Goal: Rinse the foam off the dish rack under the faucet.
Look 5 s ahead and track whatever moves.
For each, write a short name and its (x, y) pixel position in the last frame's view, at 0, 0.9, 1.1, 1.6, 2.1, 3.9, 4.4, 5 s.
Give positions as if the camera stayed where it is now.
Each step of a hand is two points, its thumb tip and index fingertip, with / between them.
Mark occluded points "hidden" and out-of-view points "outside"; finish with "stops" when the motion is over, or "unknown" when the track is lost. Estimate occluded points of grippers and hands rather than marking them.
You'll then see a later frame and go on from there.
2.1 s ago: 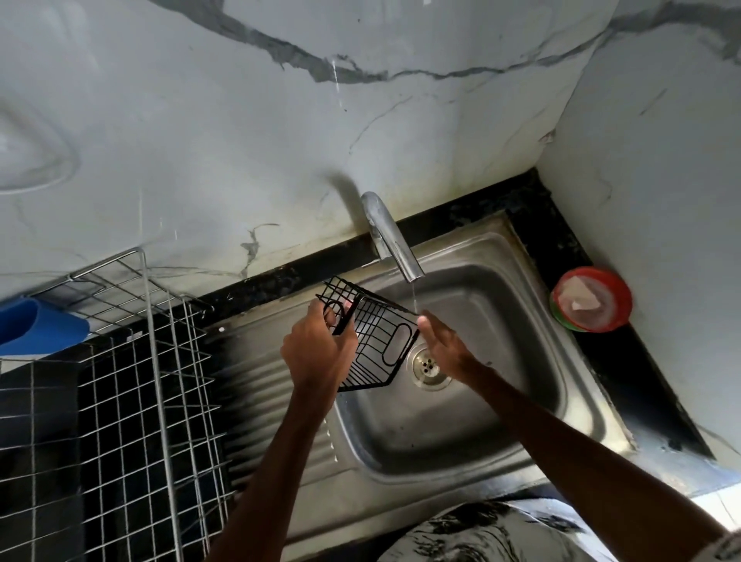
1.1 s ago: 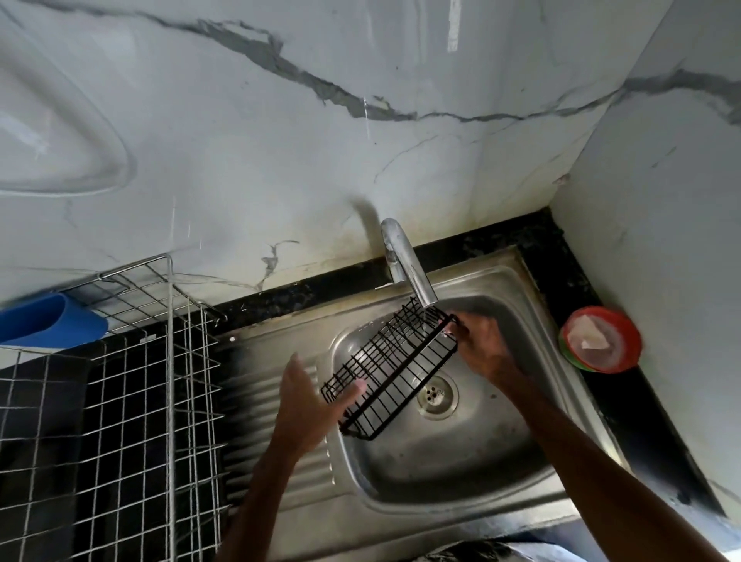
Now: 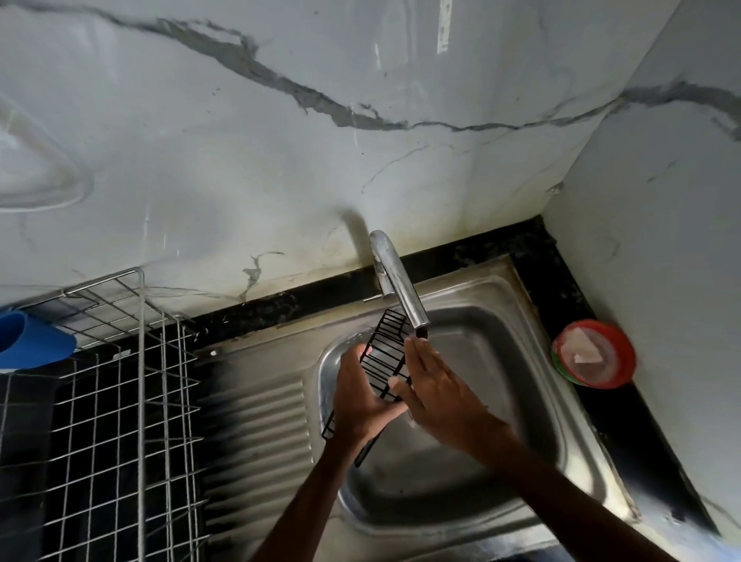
black wire basket rack: (377, 380) (383, 393) (387, 393) (385, 392) (390, 403) (394, 398) (385, 388) (382, 391)
left hand: (415, 394)/(369, 347) (433, 398)/(379, 351) (428, 405)/(379, 349) (416, 404)/(374, 353) (403, 392)/(359, 356) (305, 347)/(315, 321) unknown
right hand: (393, 380)/(407, 338) (385, 366)/(396, 330) (370, 338)/(381, 324) (387, 351)/(393, 328) (426, 314)/(407, 332) (428, 346)/(426, 344) (418, 342)/(415, 344) (411, 344)/(410, 352)

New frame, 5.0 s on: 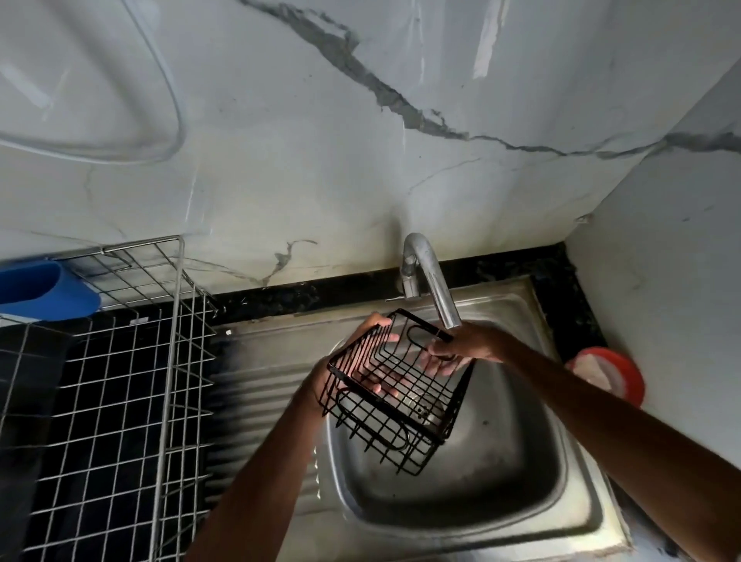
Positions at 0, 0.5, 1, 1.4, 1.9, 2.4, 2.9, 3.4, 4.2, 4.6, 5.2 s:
black wire basket rack: (397, 389) (407, 401) (408, 397) (409, 395) (408, 393) (397, 397) (392, 390) (392, 374) (405, 395) (432, 403) (450, 407)
left hand: (365, 345)/(372, 356) (361, 346)/(387, 331) (402, 326)/(406, 340) (406, 317)/(411, 330) (399, 315)/(408, 328) (394, 321)/(377, 317) (395, 324)/(362, 306) (386, 321)/(358, 297) (396, 340)/(341, 337) (404, 332)/(376, 346) (430, 341)/(404, 342)
right hand: (428, 348)/(425, 356) (413, 348)/(415, 344) (405, 336)/(427, 318) (423, 320)/(424, 317) (426, 346)/(428, 348) (430, 347)/(423, 345) (425, 374)/(416, 347) (432, 372)/(417, 346) (426, 349)/(418, 356) (427, 345)/(420, 351) (423, 331)/(426, 331)

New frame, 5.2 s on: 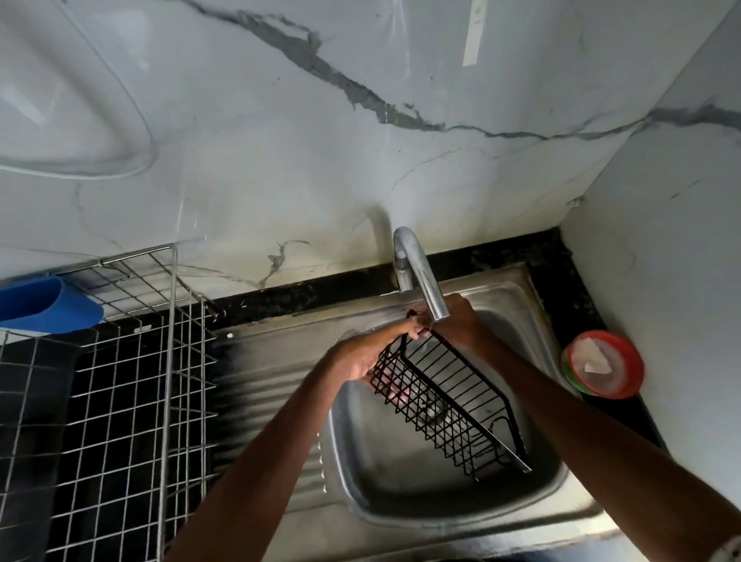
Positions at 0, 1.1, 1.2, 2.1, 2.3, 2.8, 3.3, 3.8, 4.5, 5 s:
black wire basket rack: (447, 397) (406, 372) (401, 369) (420, 360) (434, 376) (429, 377) (423, 371) (403, 365) (381, 377) (396, 391)
left hand: (423, 333)/(400, 336) (389, 325)/(370, 333) (384, 322)/(365, 330) (407, 313)/(398, 323) (423, 323)/(397, 333) (417, 334)/(388, 339) (418, 340)/(391, 338) (393, 347)/(352, 333) (362, 369)/(329, 361) (363, 354)/(360, 370)
right hand: (418, 324)/(420, 324) (420, 343)/(423, 339) (434, 350)/(440, 347) (437, 358)/(431, 350) (398, 312)/(408, 311) (427, 344)/(423, 344) (428, 359)/(421, 353) (421, 352)/(416, 352) (429, 356)/(426, 362) (435, 331)/(428, 338)

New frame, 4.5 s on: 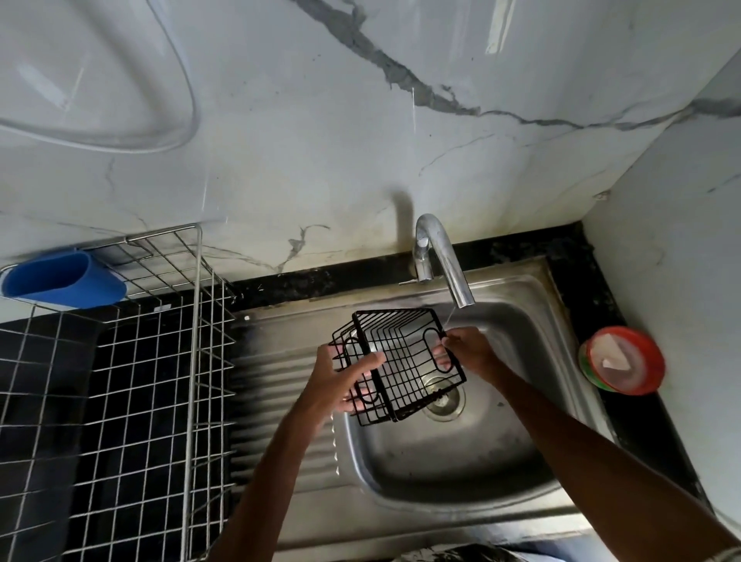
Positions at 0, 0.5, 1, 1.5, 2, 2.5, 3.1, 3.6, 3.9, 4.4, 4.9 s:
black wire basket rack: (397, 364) (412, 379) (424, 386) (435, 375) (444, 370) (450, 370) (457, 365) (456, 354) (458, 354) (453, 360) (454, 351)
left hand: (383, 354)/(347, 346) (383, 340)/(377, 357) (407, 359)/(407, 365) (411, 359)/(418, 359) (419, 344)/(418, 345) (416, 350)/(426, 358) (417, 333)/(428, 336) (420, 324)/(427, 330) (425, 322)/(427, 324) (424, 329)/(421, 326) (424, 321)/(425, 325)
right hand: (444, 346)/(441, 352) (451, 321)/(445, 328) (419, 310)/(420, 303) (472, 329)/(469, 334) (468, 301)/(462, 310) (429, 349)/(447, 316) (432, 350)/(432, 319) (417, 369)/(418, 332) (427, 367)/(428, 329) (453, 322)/(422, 329) (448, 327)/(421, 332)

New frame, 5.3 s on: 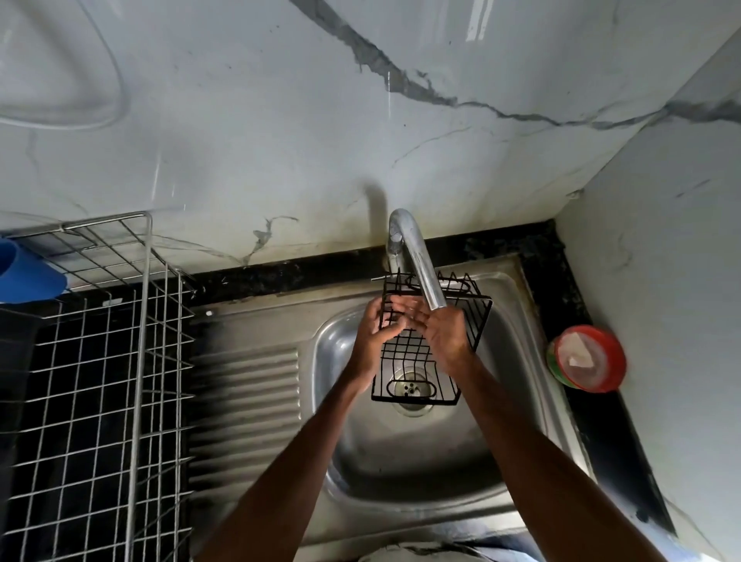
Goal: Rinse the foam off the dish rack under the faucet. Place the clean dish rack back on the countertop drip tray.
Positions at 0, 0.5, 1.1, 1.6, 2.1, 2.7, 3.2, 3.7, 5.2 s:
black wire basket rack: (426, 340) (425, 342) (425, 342) (427, 341) (412, 349) (403, 368) (369, 388) (382, 380) (432, 364)
left hand: (408, 319)/(395, 302) (398, 338)/(392, 314) (392, 346)/(385, 324) (395, 337)/(379, 313) (390, 340)/(369, 313) (380, 351)/(373, 335) (366, 352)/(325, 351) (368, 351)/(361, 360) (391, 264)/(386, 277)
right hand: (434, 298)/(407, 299) (428, 306)/(404, 310) (398, 322)/(387, 325) (393, 359)/(381, 359) (406, 387)/(414, 380) (398, 384)/(396, 378) (414, 334)/(406, 322) (417, 343)/(427, 326) (456, 354)/(455, 359)

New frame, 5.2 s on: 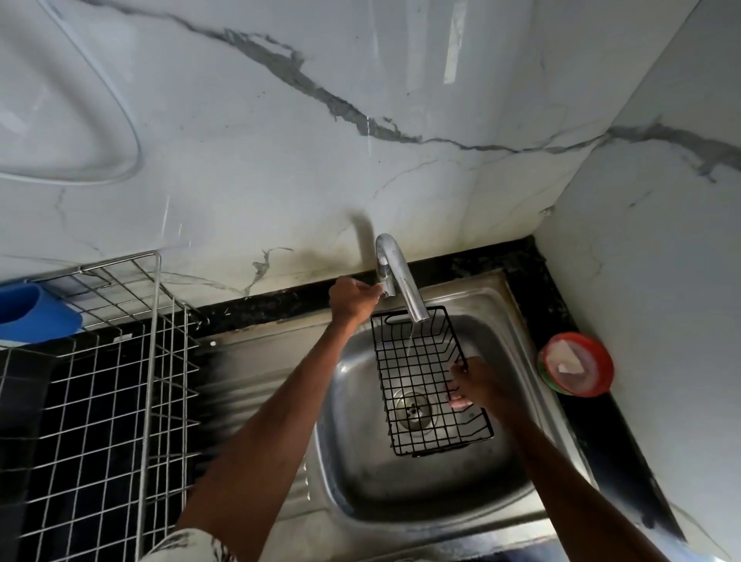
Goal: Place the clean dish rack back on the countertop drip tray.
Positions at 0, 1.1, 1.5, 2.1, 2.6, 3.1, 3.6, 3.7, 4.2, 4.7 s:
black wire basket rack: (428, 380) (392, 413) (414, 425) (349, 420) (342, 448) (311, 445) (225, 410) (194, 407) outside (66, 473)
left hand: (381, 286)/(377, 298) (331, 400)/(373, 397) (339, 390)/(379, 407) (307, 379)/(293, 374) (312, 417)/(300, 395) (282, 486)/(269, 427) (203, 447)/(173, 398) (176, 451)/(149, 391) outside (26, 487)/(10, 495)
right hand: (451, 368)/(450, 374) (424, 440)/(415, 468) outside/(414, 536) (391, 453)/(395, 408) (355, 493)/(399, 414) (301, 498)/(365, 439) (206, 474)/(305, 371) (150, 491)/(279, 354) outside/(23, 432) (57, 481)/(150, 440)

